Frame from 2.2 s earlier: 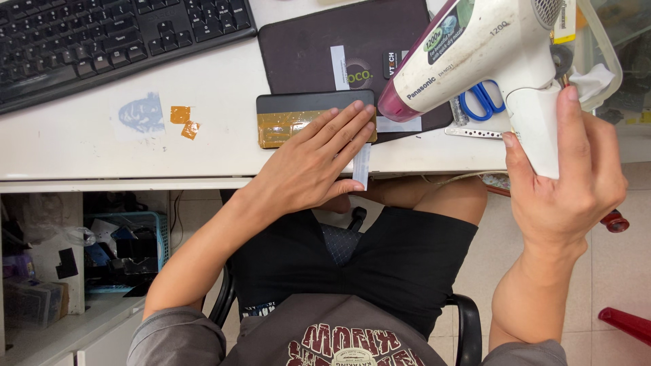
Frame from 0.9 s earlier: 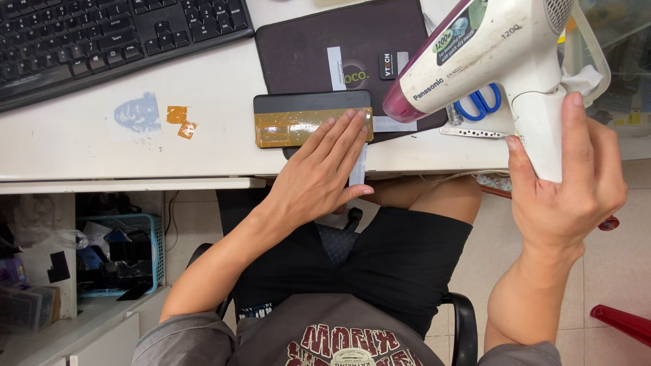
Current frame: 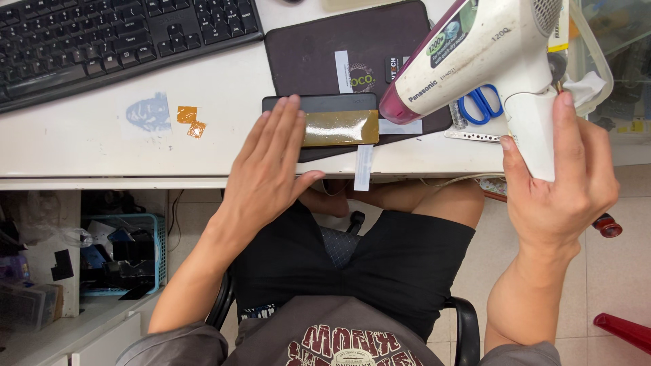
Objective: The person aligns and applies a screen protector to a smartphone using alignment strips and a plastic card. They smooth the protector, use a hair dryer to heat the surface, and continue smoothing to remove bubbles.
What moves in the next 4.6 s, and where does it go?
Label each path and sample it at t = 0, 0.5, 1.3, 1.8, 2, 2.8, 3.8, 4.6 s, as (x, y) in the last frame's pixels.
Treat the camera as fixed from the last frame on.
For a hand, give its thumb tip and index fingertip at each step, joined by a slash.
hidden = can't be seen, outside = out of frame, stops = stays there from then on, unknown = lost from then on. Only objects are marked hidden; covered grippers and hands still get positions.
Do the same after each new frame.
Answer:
white and magenta hair dryer: (483, 59) (450, 56) (484, 54) (481, 58) (480, 58) (503, 119) hidden hidden
black smartphone with amber tape: (320, 120) (320, 120) (320, 120) (320, 120) (320, 120) (320, 120) (336, 108) (344, 110)
white plastic strip: (401, 127) (401, 127) (401, 127) (401, 127) (401, 127) (401, 127) (401, 127) (427, 111)
white plastic strip: (343, 71) (343, 71) (343, 71) (343, 71) (343, 71) (343, 71) (343, 71) (355, 61)
white plastic strip: (363, 168) (363, 168) (363, 168) (363, 168) (363, 168) (363, 168) (363, 168) (382, 159)
left hand: (329, 173)/(301, 111) (318, 176)/(299, 140) (373, 191)/(366, 122) (372, 190)/(367, 120) (355, 182)/(338, 156) (312, 138)/(301, 115) (321, 147)/(327, 90) (329, 145)/(335, 90)
right hand: (509, 141)/(558, 108) (486, 135)/(530, 99) (506, 135)/(558, 97) (503, 137)/(554, 97) (503, 136)/(554, 99) (513, 207)/(554, 172) (341, 157)/(347, 149) (457, 187)/(444, 184)

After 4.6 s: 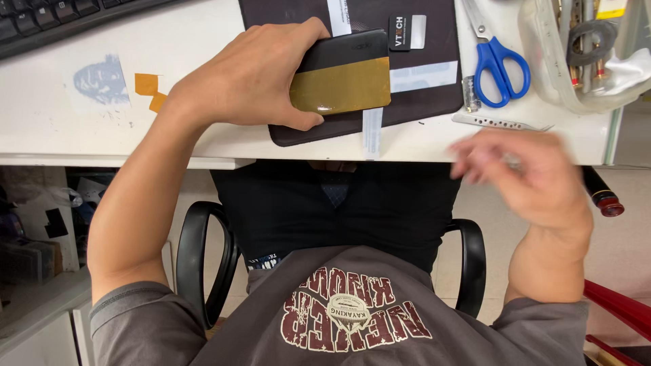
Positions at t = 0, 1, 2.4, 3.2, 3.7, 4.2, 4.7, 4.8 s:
black smartphone with amber tape: (325, 77) (313, 74) (329, 72) stops
white plastic strip: (423, 76) (407, 77) (392, 104) (394, 113) (413, 104) stops
left hand: (311, 118)/(315, 51) (310, 114)/(322, 16) (326, 120)/(330, 32) stops
right hand: (454, 162)/(439, 159) (313, 165)/(315, 150) (390, 94)/(391, 108) (385, 99)/(389, 115) (394, 103)/(396, 106) (394, 111)/(398, 112) (391, 106)/(390, 110) (390, 107)/(388, 110)

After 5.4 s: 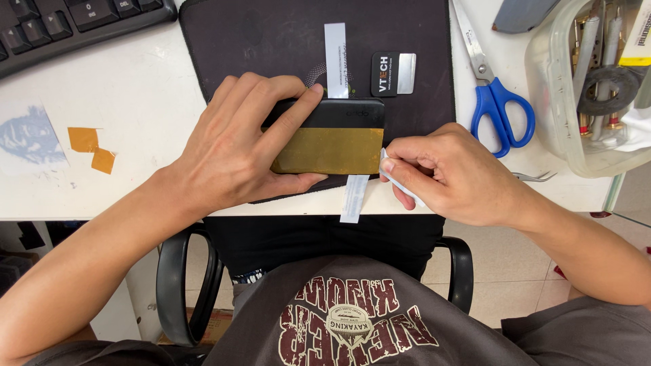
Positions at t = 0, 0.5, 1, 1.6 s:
white plastic strip: (337, 61) (337, 61) (337, 61) (330, 44)
white plastic strip: (354, 198) (354, 198) (354, 198) (361, 185)
right hand: (388, 166)/(395, 186) (388, 169)/(400, 190) (386, 167)/(389, 188) (389, 155)/(383, 172)

